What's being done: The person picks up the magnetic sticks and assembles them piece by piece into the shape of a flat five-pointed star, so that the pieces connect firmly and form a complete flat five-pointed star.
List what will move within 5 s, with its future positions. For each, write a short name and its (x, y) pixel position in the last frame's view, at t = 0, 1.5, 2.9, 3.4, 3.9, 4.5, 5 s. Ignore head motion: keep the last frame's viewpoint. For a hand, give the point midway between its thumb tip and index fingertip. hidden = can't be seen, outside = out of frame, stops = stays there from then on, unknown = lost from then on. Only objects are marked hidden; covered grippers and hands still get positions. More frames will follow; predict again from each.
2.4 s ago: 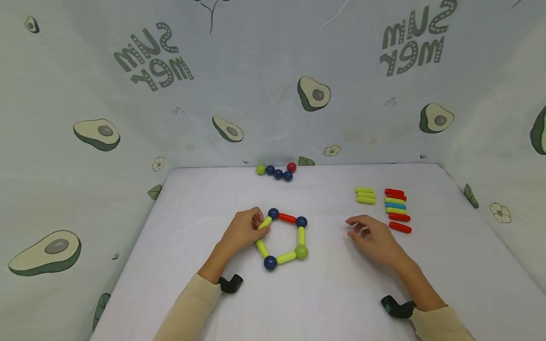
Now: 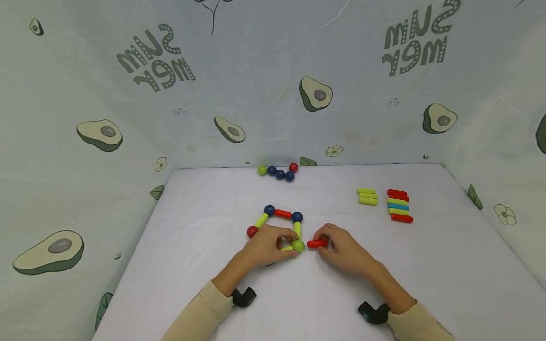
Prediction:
red magnetic stick: (317, 243) (314, 254) stops
yellow-green magnetic stick: (368, 201) (366, 203) (312, 227) stops
dark blue magnetic ball: (289, 176) (289, 176) (289, 176) (289, 176) (289, 176) (293, 180) (299, 188)
left hand: (308, 249) (312, 258) (317, 260) stops
right hand: (327, 247) (377, 206) (319, 230) (315, 196) (300, 178) (303, 183) (309, 189)

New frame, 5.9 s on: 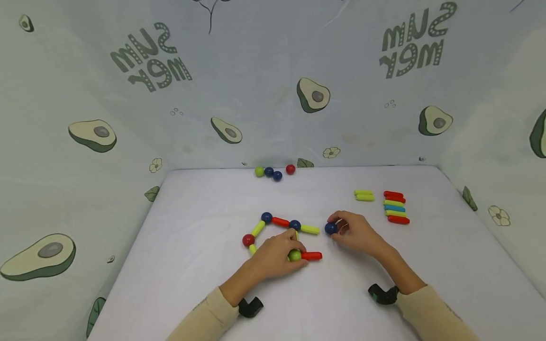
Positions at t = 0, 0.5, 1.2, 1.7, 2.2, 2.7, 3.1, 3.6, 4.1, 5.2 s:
red magnetic stick: (281, 223) (281, 223) (281, 223) (281, 223) (282, 220) (291, 225) (291, 226) (296, 229) stops
red magnetic stick: (311, 256) (311, 256) (309, 250) (309, 249) (306, 251) (293, 265) (294, 266) (280, 268) (274, 264) (275, 267)
yellow-green magnetic stick: (310, 229) (310, 229) (308, 233) (309, 235) (307, 237) (305, 253) (305, 254) (294, 261) (286, 259) (287, 260)
dark blue magnetic ball: (330, 228) (325, 232) (323, 240) (323, 243) (320, 247) (310, 271) (310, 271) (289, 278) (278, 273) (278, 275)
yellow-green magnetic stick: (365, 198) (365, 198) (365, 198) (365, 198) (365, 198) (365, 198) (365, 198) (365, 203) (343, 223) (309, 246)
left hand: (317, 262) (319, 261) (318, 256) (318, 256) (315, 251) (305, 263) (304, 251) (299, 251) stops
right hand: (341, 231) (335, 235) (333, 243) (331, 248) (342, 239) (391, 227) (381, 209) (377, 206) (352, 225) (323, 238)

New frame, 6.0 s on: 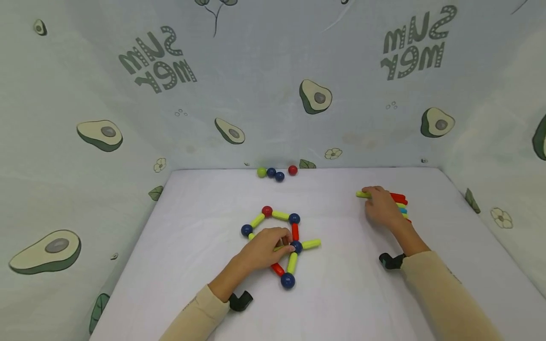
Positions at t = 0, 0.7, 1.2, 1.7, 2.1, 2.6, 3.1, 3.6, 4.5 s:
yellow-green magnetic stick: (363, 194) (331, 211) (310, 220) (304, 221) stops
red magnetic ball: (293, 170) (293, 170) (293, 170) (293, 170) (293, 170) (292, 170) (295, 175) (306, 191) (323, 221)
left hand: (303, 250) (306, 249) (306, 249) (311, 249) stops
right hand: (377, 197) (341, 213) (319, 223) (314, 219) (312, 190) (303, 172) (303, 176) (314, 191) (333, 222)

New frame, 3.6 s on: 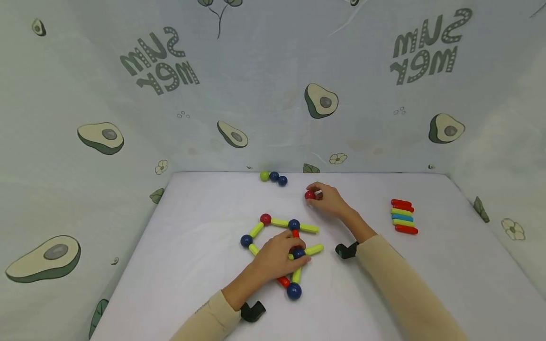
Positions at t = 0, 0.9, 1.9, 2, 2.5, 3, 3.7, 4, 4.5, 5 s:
red magnetic stick: (295, 234) (296, 233) hidden hidden (298, 240) (297, 238) (292, 248) (288, 251) stops
red magnetic stick: (283, 281) (284, 281) (285, 282) (285, 282) (285, 282) (272, 277) (250, 246) (250, 235) stops
yellow-green magnetic stick: (297, 276) (297, 275) (295, 277) (295, 278) (296, 275) (285, 272) (258, 254) (247, 247) stops
dark blue magnetic ball: (293, 291) (294, 289) (292, 290) (292, 290) (292, 290) (275, 285) (249, 257) (238, 246) stops
yellow-green magnetic stick: (314, 249) (314, 249) (311, 246) (312, 246) (315, 245) (309, 252) (292, 268) (282, 271) (281, 271) hidden
yellow-green magnetic stick: (309, 228) (309, 228) (311, 230) (311, 231) (310, 232) (312, 237) (305, 258) (295, 266) stops
red magnetic ball: (310, 196) (327, 228) (325, 233) (326, 235) (324, 238) (324, 249) (306, 277) (288, 283) stops
red magnetic stick: (406, 229) (406, 229) (406, 229) (406, 229) (406, 229) (406, 229) (407, 230) (405, 236) (366, 237) (329, 243)
left hand: (318, 257) (318, 256) (322, 252) (321, 252) (315, 241) (309, 246) (304, 252) stops
right hand: (318, 196) (337, 229) (335, 235) (334, 236) (334, 240) (366, 229) (423, 234) (418, 240) (377, 241) (339, 247)

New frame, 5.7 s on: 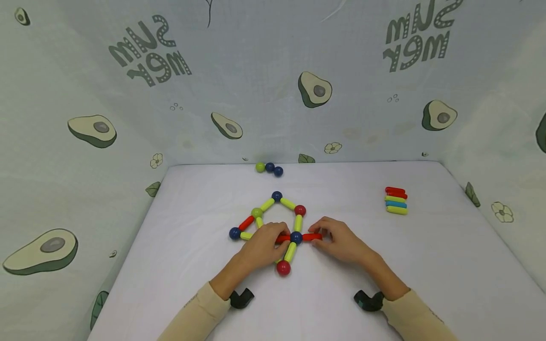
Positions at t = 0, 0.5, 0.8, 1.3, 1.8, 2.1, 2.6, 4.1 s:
red magnetic stick: (246, 223) (246, 223) (246, 223) (246, 223) (246, 223) (246, 223) (247, 233) (240, 236)
dark blue magnetic ball: (235, 233) (235, 233) (235, 233) (235, 233) (235, 233) (235, 233) (237, 246) (231, 250)
red magnetic ball: (283, 268) (283, 268) (283, 268) (283, 268) (283, 268) (283, 268) (294, 272) (290, 270)
yellow-green magnetic stick: (397, 210) (397, 210) (396, 209) (398, 218) (352, 216) (333, 215) (317, 214) (303, 211)
right hand: (322, 239) (371, 215) (406, 211) (404, 221) (359, 217) (340, 216) (324, 216) (287, 173)

